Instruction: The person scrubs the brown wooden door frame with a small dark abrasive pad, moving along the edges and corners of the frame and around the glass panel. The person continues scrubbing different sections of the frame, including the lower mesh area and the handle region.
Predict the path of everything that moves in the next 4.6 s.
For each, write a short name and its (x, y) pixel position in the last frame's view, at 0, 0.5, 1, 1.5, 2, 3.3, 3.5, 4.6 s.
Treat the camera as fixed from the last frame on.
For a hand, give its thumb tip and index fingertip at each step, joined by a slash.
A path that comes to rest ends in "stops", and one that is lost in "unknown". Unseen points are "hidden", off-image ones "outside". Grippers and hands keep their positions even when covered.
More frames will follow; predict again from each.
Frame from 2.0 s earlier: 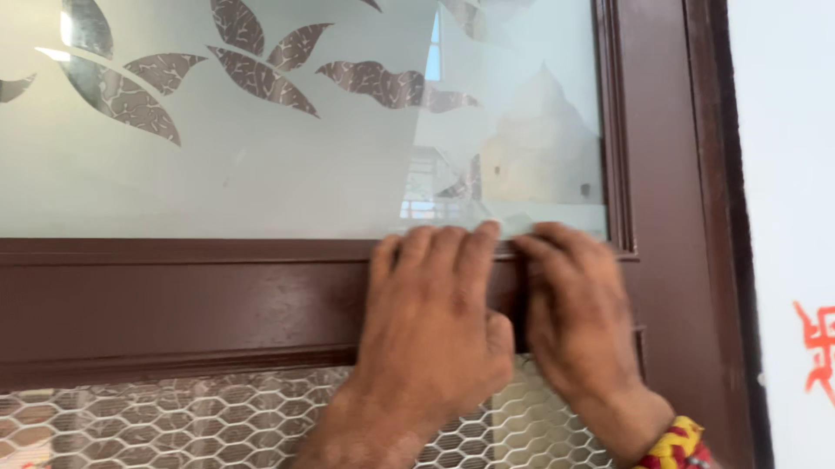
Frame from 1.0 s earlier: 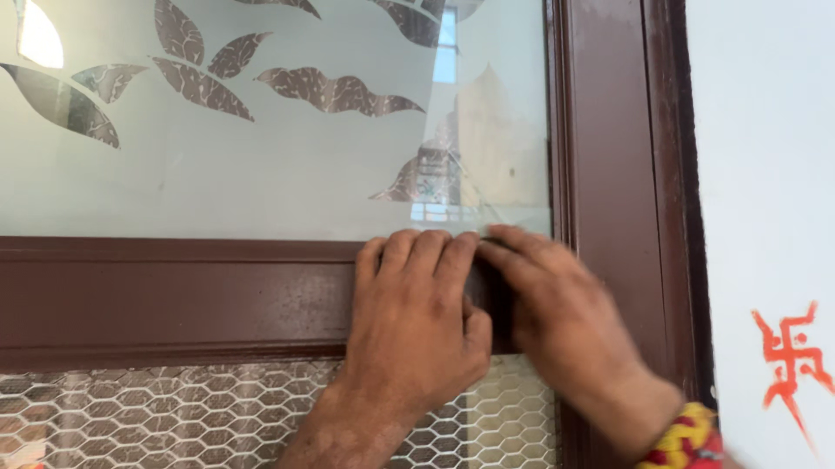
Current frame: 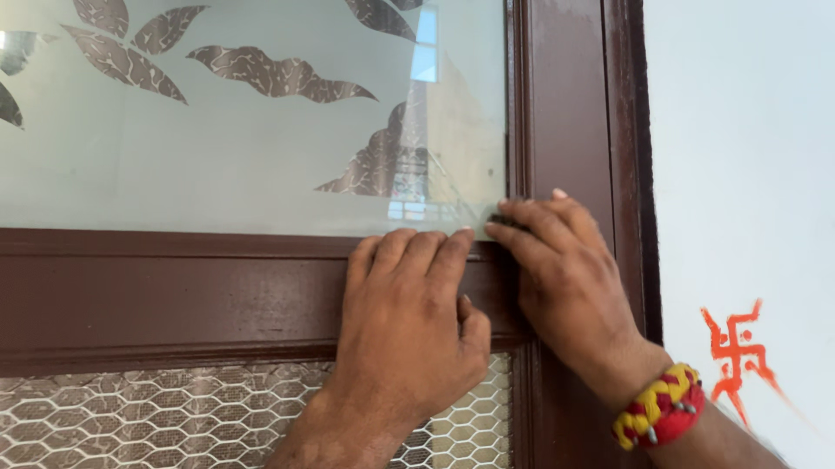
small dark abrasive pad: (497, 220) (493, 234) (498, 232) (505, 213) (507, 199) (550, 197) (553, 136) (544, 104)
left hand: (459, 307)/(456, 234) (460, 312)/(461, 250) (472, 313)/(466, 250) (475, 318)/(463, 249) (475, 309)/(456, 248) (534, 195)/(527, 188) (541, 139)/(538, 133) (518, 111)/(514, 113)
right hand: (532, 256)/(493, 221) (541, 263)/(493, 233) (544, 260)/(505, 235) (548, 245)/(515, 221) (543, 223)/(503, 184) (572, 236)/(576, 192) (562, 208)/(567, 164) (556, 170)/(571, 100)

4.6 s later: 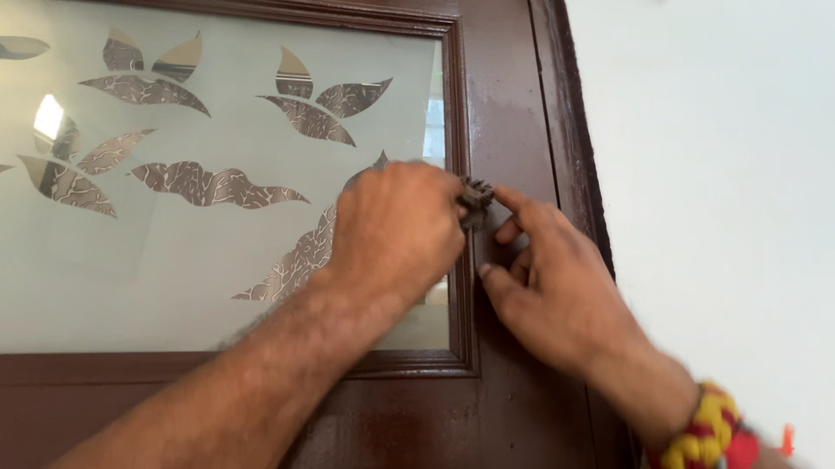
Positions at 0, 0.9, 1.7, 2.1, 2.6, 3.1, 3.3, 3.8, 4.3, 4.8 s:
small dark abrasive pad: (475, 202) (462, 111) (457, 82) (450, 62) (448, 55) (446, 57) (436, 42) (450, 52) (454, 53) (459, 61)
left hand: (446, 211)/(447, 212) (442, 112)/(439, 116) (443, 74)/(456, 47) (444, 62)/(440, 69) (434, 57)/(434, 59) (432, 59)/(438, 57) (419, 46)/(423, 51) (438, 54)/(444, 51) (447, 53)/(453, 50) (485, 58)/(472, 15)
right hand: (491, 272)/(505, 196) (489, 197)/(497, 141) (472, 133)/(472, 92) (472, 106)/(468, 66) (464, 67)/(460, 41) (465, 73)/(462, 41) (469, 76)/(464, 46) (470, 75)/(468, 44) (480, 89)/(471, 44) (486, 86)/(476, 35)

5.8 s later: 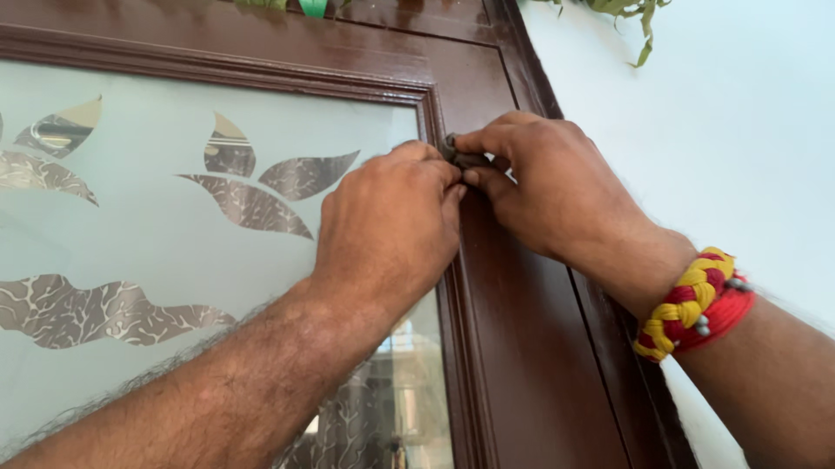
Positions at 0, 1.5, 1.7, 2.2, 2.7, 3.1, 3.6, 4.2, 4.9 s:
small dark abrasive pad: (459, 155) (493, 310) (489, 253) (513, 277) (523, 332) (541, 317) (541, 339) (544, 432) outside
left hand: (460, 191)/(450, 191) (491, 392)/(479, 350) (494, 391)/(477, 350) (498, 403)/(489, 368) (497, 405)/(489, 371) (494, 412)/(490, 373) (497, 416)/(494, 380) outside/(516, 432) outside
right hand: (479, 170)/(464, 146) (522, 335)/(500, 297) (508, 273)/(492, 247) (550, 302)/(537, 280) (575, 358)/(551, 334) (601, 335)/(548, 303) (596, 371)/(551, 333) outside/(536, 412) outside

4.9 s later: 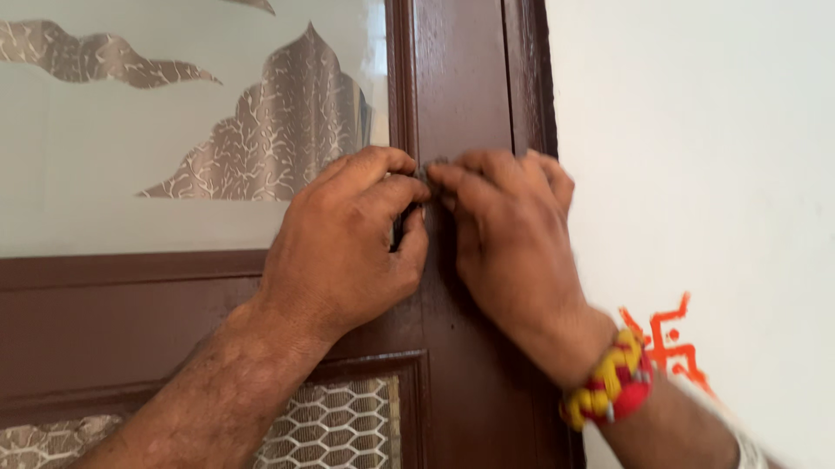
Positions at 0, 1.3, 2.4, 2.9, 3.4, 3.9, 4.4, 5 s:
small dark abrasive pad: (433, 176) (469, 246) (450, 311) (435, 327) (430, 286) (491, 271) (480, 302) (467, 312)
left hand: (417, 216)/(415, 195) (393, 279)/(400, 268) (397, 281)/(406, 269) (398, 282)/(407, 270) (402, 282)/(410, 270) (398, 285)/(412, 272) (401, 288)/(411, 274) (419, 322)/(418, 294)
right hand: (468, 209)/(438, 180) (520, 282)/(490, 248) (504, 346)/(466, 303) (486, 345)/(439, 311) (481, 315)/(439, 286) (542, 313)/(500, 274) (527, 322)/(486, 287) (511, 341)/(473, 308)

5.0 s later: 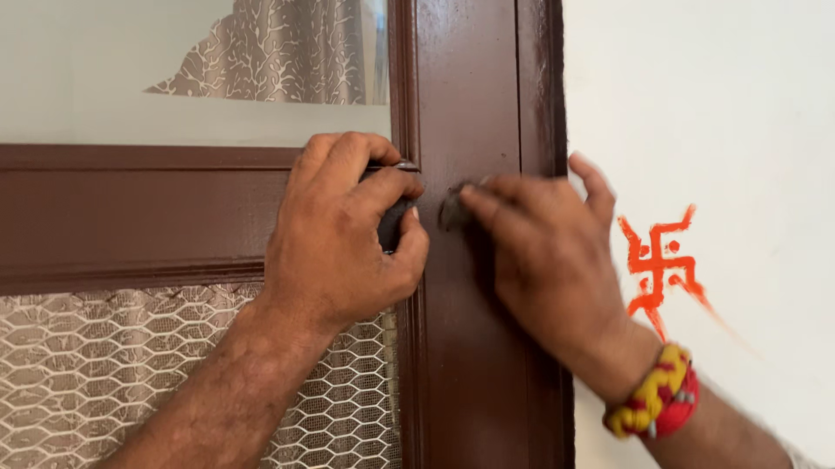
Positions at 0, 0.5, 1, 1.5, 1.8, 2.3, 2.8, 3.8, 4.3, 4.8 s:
small dark abrasive pad: (455, 207) (462, 212) (442, 263) (458, 230) (474, 242) (462, 310) (466, 343) (442, 268) (450, 357) (463, 444)
left hand: (408, 213)/(408, 187) (406, 215)/(411, 191) (403, 214)/(407, 196) (405, 216)/(408, 196) (426, 260)/(425, 231) (429, 299)/(441, 261) (423, 301)/(444, 273) (397, 308)/(436, 264) (421, 362)/(453, 316) (427, 401)/(446, 356)
right hand: (498, 236)/(461, 201) (498, 238)/(457, 197) (494, 281)/(452, 251) (501, 268)/(465, 235) (518, 286)/(483, 251) (502, 352)/(468, 309) (502, 369)/(462, 328) (487, 327)/(451, 290) (495, 417)/(463, 374) outside/(462, 434)

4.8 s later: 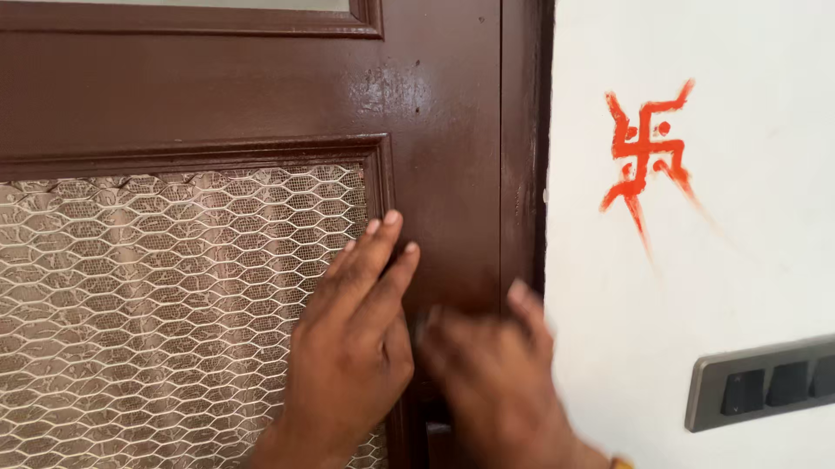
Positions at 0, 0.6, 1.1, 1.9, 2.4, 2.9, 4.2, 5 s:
small dark abrasive pad: (424, 328) (444, 343) (457, 372) (469, 465) outside outside (452, 454) outside
left hand: (389, 291)/(407, 249) (411, 341)/(424, 317) (405, 366)/(419, 348) (416, 413)/(430, 393) (415, 418)/(431, 401) (442, 445)/(462, 432) outside/(429, 438) outside/(433, 463)
right hand: (446, 359)/(423, 320) (480, 386)/(443, 350) (496, 403)/(463, 380) outside/(459, 450) outside outside outside/(451, 451) (506, 468)/(455, 447)

